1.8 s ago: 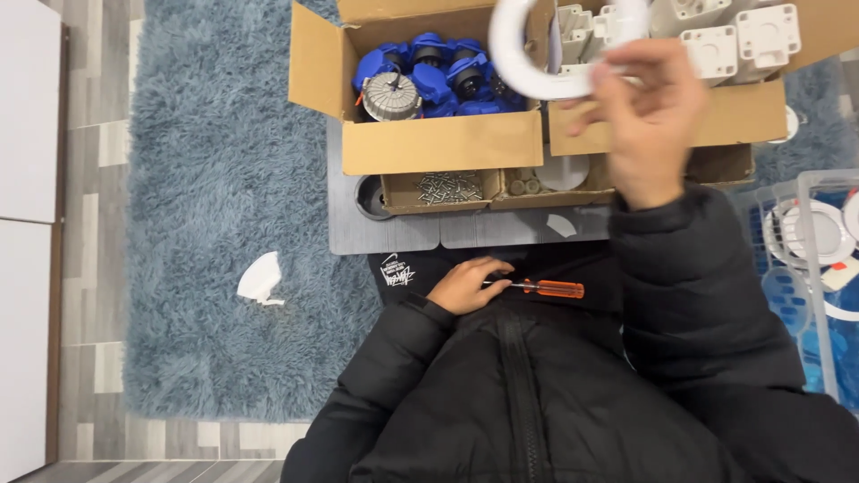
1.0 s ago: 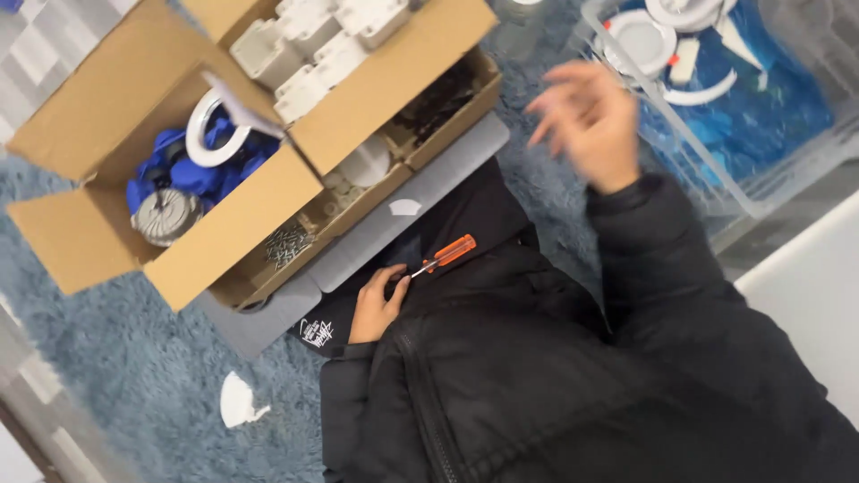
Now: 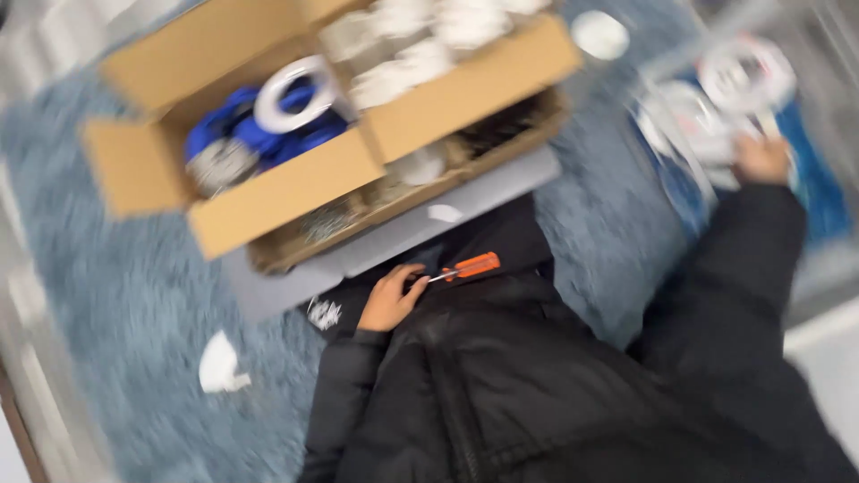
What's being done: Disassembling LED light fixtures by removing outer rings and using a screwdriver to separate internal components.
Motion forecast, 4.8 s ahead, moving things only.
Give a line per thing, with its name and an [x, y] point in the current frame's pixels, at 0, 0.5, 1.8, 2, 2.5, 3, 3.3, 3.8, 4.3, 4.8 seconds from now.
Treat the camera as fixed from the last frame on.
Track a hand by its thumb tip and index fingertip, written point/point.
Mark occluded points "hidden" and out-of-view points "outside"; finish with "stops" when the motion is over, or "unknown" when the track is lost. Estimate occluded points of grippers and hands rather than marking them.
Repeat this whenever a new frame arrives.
white plastic trim ring: [698, 129] hidden [263, 348] [271, 346] [265, 340] [290, 322] [288, 320] [285, 327] [312, 318] [273, 339]
white diffuser disc: [698, 129] hidden hidden hidden [276, 333] [290, 321] [289, 320] [297, 321] [343, 316] [371, 231]
gray LED housing with orange clips: hidden hidden [333, 306] [340, 297] [350, 301] [372, 286] [360, 282] [366, 272] [350, 283] [329, 297]
orange-handled screwdriver: [463, 270] [411, 310] hidden hidden hidden [335, 366] stops
left hand: [426, 281]/[425, 269] [389, 326]/[389, 313] [322, 359]/[296, 279] [311, 340]/[297, 270] [228, 344]/[262, 274] [277, 331]/[272, 300] [280, 322]/[287, 303] [283, 320]/[299, 308] [350, 318]/[355, 329] [302, 327]/[323, 317]

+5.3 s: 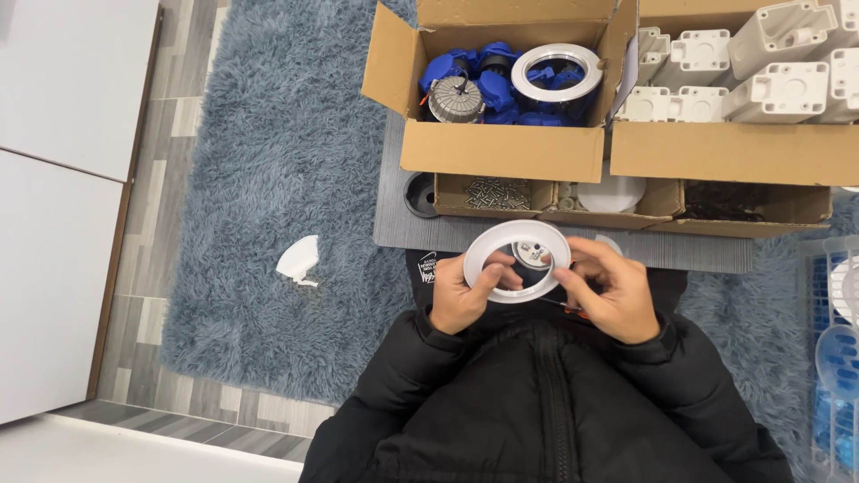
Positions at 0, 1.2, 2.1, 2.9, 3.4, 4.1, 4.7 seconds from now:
white plastic trim ring: [517, 262] [543, 243] [544, 254] [558, 248] [516, 119] [521, 70] [521, 70]
orange-handled screwdriver: [572, 309] [572, 309] [572, 309] [572, 309] [572, 309] [569, 303] [594, 304]
left hand: [503, 265]/[514, 263] [509, 266]/[506, 249] [507, 268]/[505, 251] [513, 269]/[511, 250] [471, 110]/[468, 89] [468, 101]/[474, 65] [503, 267]/[493, 233]
right hand: [562, 273]/[561, 245] [577, 266]/[587, 255] [571, 270]/[578, 265] [582, 275]/[584, 268] [561, 269]/[557, 265] [579, 299]/[579, 291] [608, 323]/[608, 302]

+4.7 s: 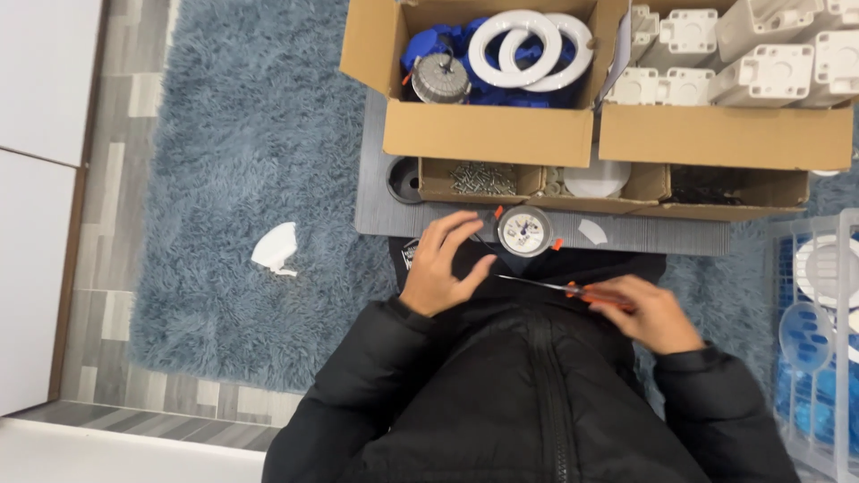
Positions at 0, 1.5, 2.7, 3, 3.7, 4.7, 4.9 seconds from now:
orange-handled screwdriver: [582, 293] [633, 217] [582, 216] [586, 218] [615, 200] [593, 203] [572, 207]
left hand: [492, 257]/[482, 223] [543, 255]/[509, 212] stops
right hand: [593, 310]/[593, 288] [659, 226]/[698, 190] [567, 221]/[598, 184] [574, 218]/[609, 171] [615, 202]/[674, 169] [589, 215]/[627, 174] [571, 217]/[588, 178]

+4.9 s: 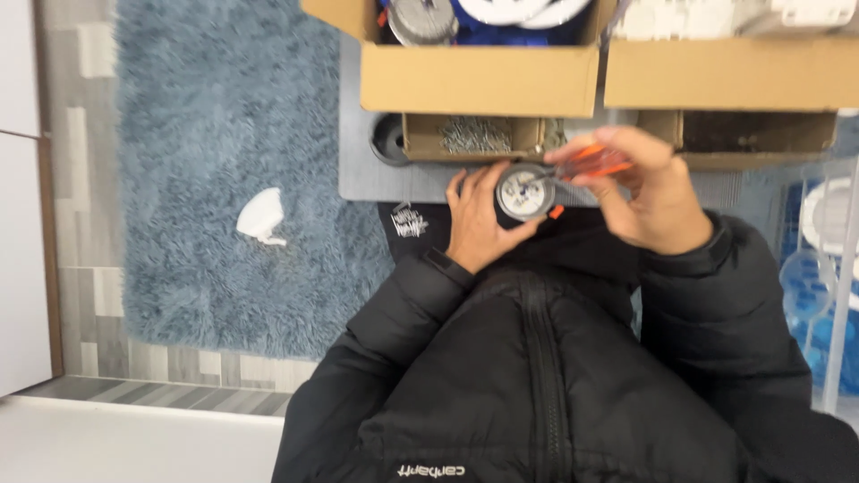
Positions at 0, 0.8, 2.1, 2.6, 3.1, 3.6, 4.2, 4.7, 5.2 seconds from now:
gray LED housing with orange clips: [525, 192] [521, 200] [548, 252] [547, 228] [549, 236] [541, 218] [547, 212] [506, 98] outside
orange-handled screwdriver: [580, 165] [668, 264] hidden [579, 268] [579, 268] [579, 268] [579, 268] [579, 268] [564, 250]
left hand: [543, 219]/[505, 165] [542, 230]/[508, 173] [549, 292]/[547, 236] [549, 254]/[532, 230] [543, 257]/[542, 222] [525, 237]/[529, 214] [542, 238]/[534, 220] [499, 143]/[493, 85] outside
right hand: [577, 176]/[599, 130] [637, 274]/[685, 213] [553, 269]/[569, 232] [556, 245]/[594, 229] [555, 261]/[587, 221] [551, 238]/[600, 253] [563, 226]/[611, 232] [588, 240]/[615, 193] [567, 249]/[569, 222]

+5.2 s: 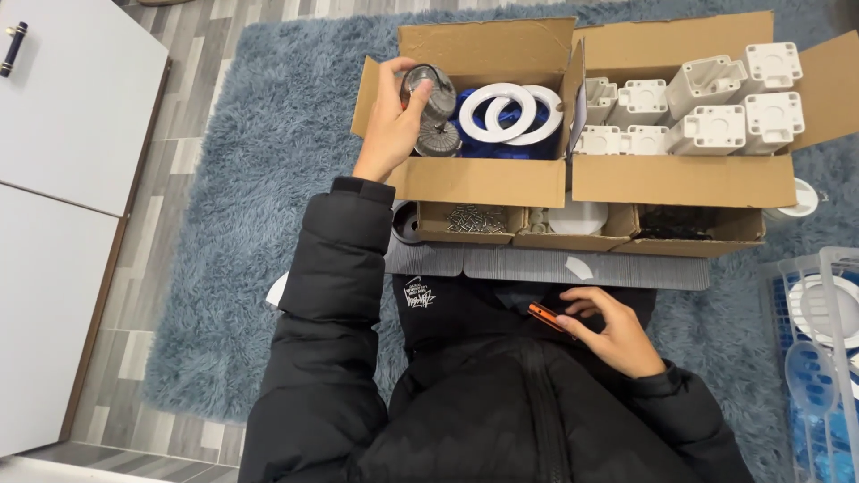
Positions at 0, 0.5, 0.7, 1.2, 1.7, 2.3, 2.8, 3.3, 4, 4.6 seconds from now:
gray LED housing with orange clips: [428, 93] [447, 92] [436, 129] stops
white plastic trim ring: hidden hidden hidden hidden hidden hidden outside outside outside [823, 343]
white diffuser disc: hidden hidden hidden hidden hidden hidden hidden outside outside [823, 342]
left hand: [426, 83]/[418, 68] [443, 110]/[434, 88] [431, 138]/[419, 130] [526, 321]/[532, 315] [518, 319]/[521, 312] [512, 312]/[512, 308] [511, 312]/[510, 307] [510, 311]/[509, 305] [510, 313]/[508, 305] [519, 323]/[522, 315]
right hand: [561, 322]/[562, 299] [587, 330]/[594, 311] [614, 327]/[622, 309] [680, 326]/[686, 322] outside outside outside outside outside outside

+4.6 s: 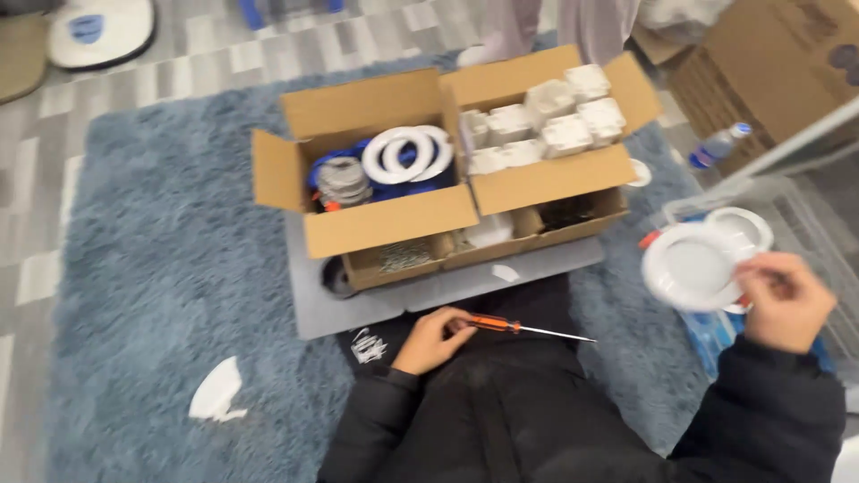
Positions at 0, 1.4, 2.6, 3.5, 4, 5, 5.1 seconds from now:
white plastic trim ring: [695, 267] [461, 304] [401, 319] [433, 305] [433, 292] [463, 281] [460, 281]
white diffuser disc: [695, 267] hidden [401, 319] [436, 312] [514, 250] [498, 229] [498, 229]
gray LED housing with orange clips: hidden [493, 306] [476, 289] [480, 281] stops
left hand: [473, 329]/[474, 322] [461, 338]/[455, 254] [380, 323]/[374, 297] [420, 315]/[407, 290] [434, 313]/[419, 292] [404, 314]/[415, 286] [425, 317]/[415, 287]
right hand: [742, 269]/[748, 262] [491, 335]/[489, 280] [480, 311]/[489, 279] [500, 306]/[507, 280] [535, 245]/[534, 248] [496, 287]/[490, 290] [502, 294]/[492, 289]

